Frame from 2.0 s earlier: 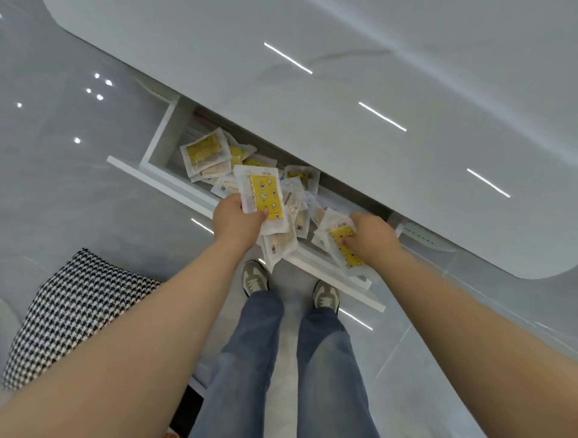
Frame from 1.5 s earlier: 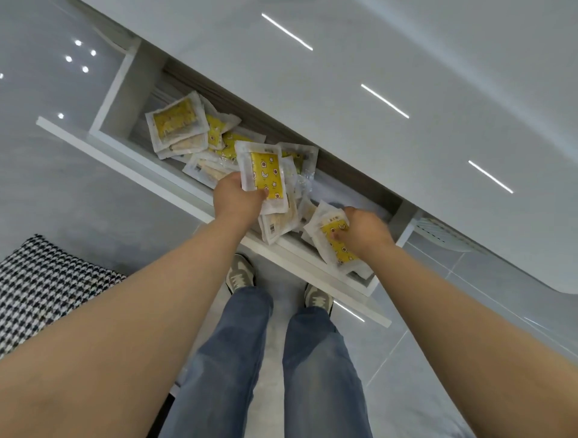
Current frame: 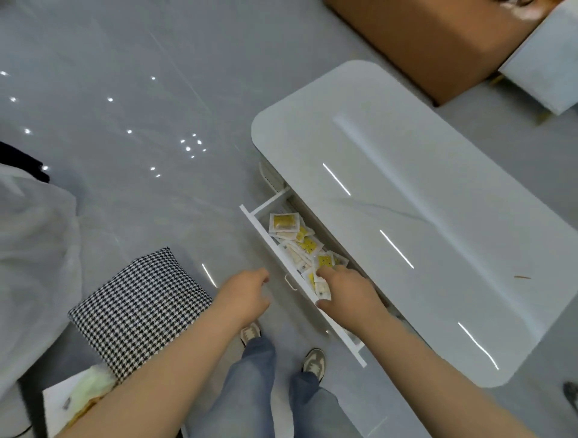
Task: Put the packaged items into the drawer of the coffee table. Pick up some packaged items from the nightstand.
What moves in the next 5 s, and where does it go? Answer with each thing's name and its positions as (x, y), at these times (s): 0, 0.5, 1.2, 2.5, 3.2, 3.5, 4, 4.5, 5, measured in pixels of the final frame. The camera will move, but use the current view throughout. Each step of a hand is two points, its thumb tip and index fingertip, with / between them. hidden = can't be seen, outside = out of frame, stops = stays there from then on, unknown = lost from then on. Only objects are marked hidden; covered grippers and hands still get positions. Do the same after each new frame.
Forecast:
left hand: (267, 296)/(267, 274) (177, 228)/(178, 204) (128, 64)/(128, 50) outside outside outside outside outside outside
right hand: (317, 297)/(317, 272) (229, 217)/(224, 193) (174, 54)/(173, 38) outside outside outside outside outside outside

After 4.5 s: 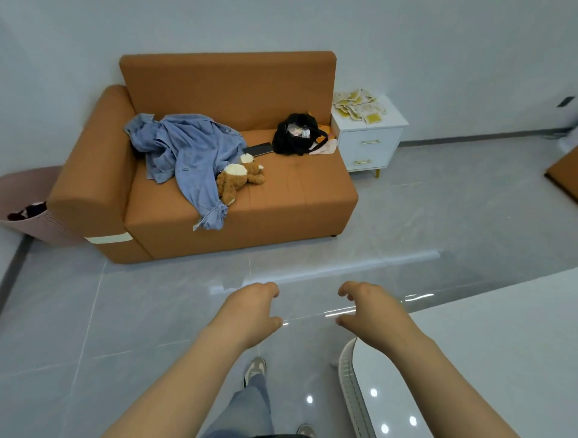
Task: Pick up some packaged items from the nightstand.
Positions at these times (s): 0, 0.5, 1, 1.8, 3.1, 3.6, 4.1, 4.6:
left hand: (283, 313)/(280, 286) (295, 214)/(296, 200) (360, 159)/(358, 151) (390, 99)/(388, 97) (402, 68)/(395, 68) (384, 66)/(377, 65) (383, 83)/(373, 81) (375, 108)/(366, 98)
right hand: (335, 312)/(336, 284) (337, 228)/(344, 214) (395, 166)/(399, 157) (420, 103)/(423, 100) (427, 67)/(422, 66) (408, 67)/(404, 67) (404, 73)/(399, 75) (397, 90)/(393, 92)

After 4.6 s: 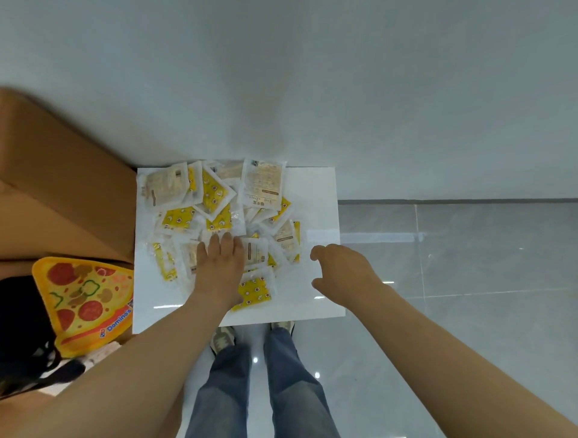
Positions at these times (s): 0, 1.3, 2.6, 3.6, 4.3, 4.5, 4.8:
bunch of yellow-and-white snack packets: (212, 257) (214, 266) (190, 303) outside outside outside outside
bunch of yellow-and-white snack packets: (287, 240) (285, 242) (275, 279) outside outside outside outside
left hand: (244, 297)/(236, 234) (234, 305)/(231, 261) (190, 305)/(173, 298) outside outside outside unknown
right hand: (318, 272)/(313, 255) (268, 252)/(284, 237) (267, 283)/(276, 278) outside unknown

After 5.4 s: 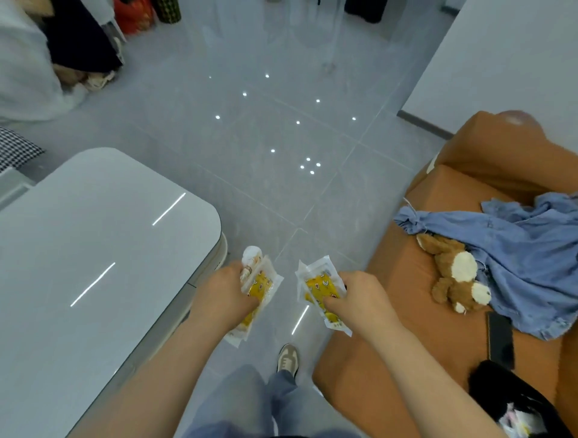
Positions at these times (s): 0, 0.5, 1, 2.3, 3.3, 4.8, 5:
bunch of yellow-and-white snack packets: (256, 291) (229, 201) (195, 135) (111, 55) (7, 19) outside outside
bunch of yellow-and-white snack packets: (322, 291) (283, 189) (236, 111) (128, 22) outside outside outside
left hand: (258, 292)/(246, 270) (228, 202)/(212, 191) (194, 133)/(181, 127) (108, 55)/(98, 55) (6, 21)/outside outside outside
right hand: (329, 296)/(342, 303) (283, 190)/(295, 195) (239, 116)/(247, 110) (135, 26)/(138, 17) outside outside outside

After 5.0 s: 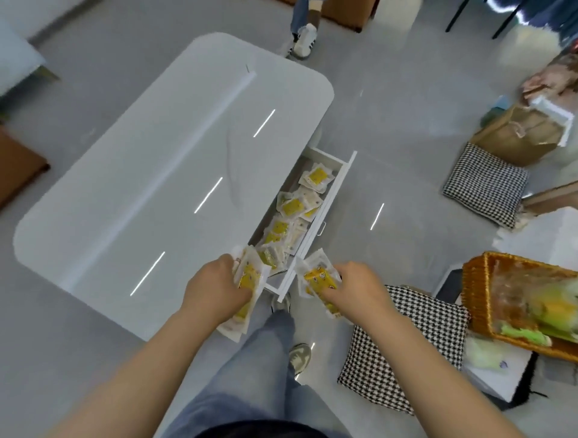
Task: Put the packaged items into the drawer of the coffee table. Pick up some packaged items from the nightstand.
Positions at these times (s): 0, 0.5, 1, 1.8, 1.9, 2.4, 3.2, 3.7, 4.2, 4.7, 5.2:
bunch of yellow-and-white snack packets: (247, 287) (248, 232) (233, 224) (268, 248) (271, 249) (272, 259) (267, 261) (265, 259) (257, 263) stops
bunch of yellow-and-white snack packets: (319, 281) (302, 214) (270, 177) (281, 179) (285, 182) (282, 212) (283, 242) (286, 242) stops
left hand: (247, 282)/(234, 270) (243, 223)/(231, 216) (227, 211)/(214, 210) (269, 241)/(259, 246) (272, 242)/(261, 249) (272, 254)/(262, 260) (268, 258)/(259, 263) (268, 258)/(255, 264) (272, 257)/(261, 257) (278, 252)/(263, 253) (235, 285)/(213, 295)
right hand: (319, 283)/(331, 296) (308, 216)/(319, 218) (271, 177)/(285, 168) (285, 175)/(288, 171) (288, 178)/(285, 180) (284, 205)/(278, 207) (283, 235)/(276, 237) (288, 233)/(275, 227) (288, 219)/(276, 220) (285, 196)/(272, 205) (229, 226)/(207, 241)

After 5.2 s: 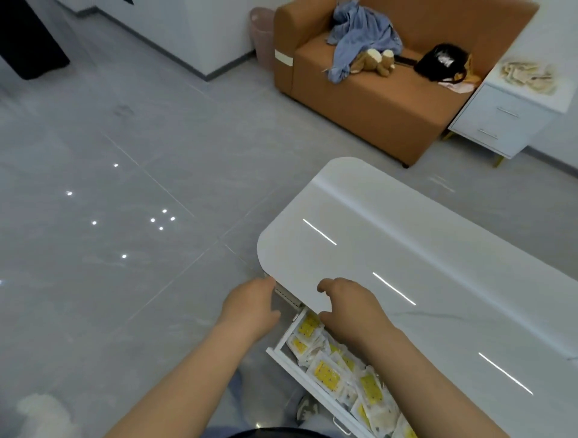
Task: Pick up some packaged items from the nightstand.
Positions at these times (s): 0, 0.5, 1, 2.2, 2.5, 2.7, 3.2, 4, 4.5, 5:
left hand: (276, 305)/(273, 285) (186, 227)/(189, 206) (183, 145)/(186, 132) (243, 27)/(251, 21) (280, 11)/(287, 5) (308, 1)/outside outside outside outside outside
right hand: (329, 306)/(318, 285) (223, 226)/(229, 207) (221, 151)/(225, 139) (264, 37)/(274, 33) (302, 19)/(313, 16) (331, 11)/(341, 8) (376, 1)/outside outside outside outside/(548, 0)

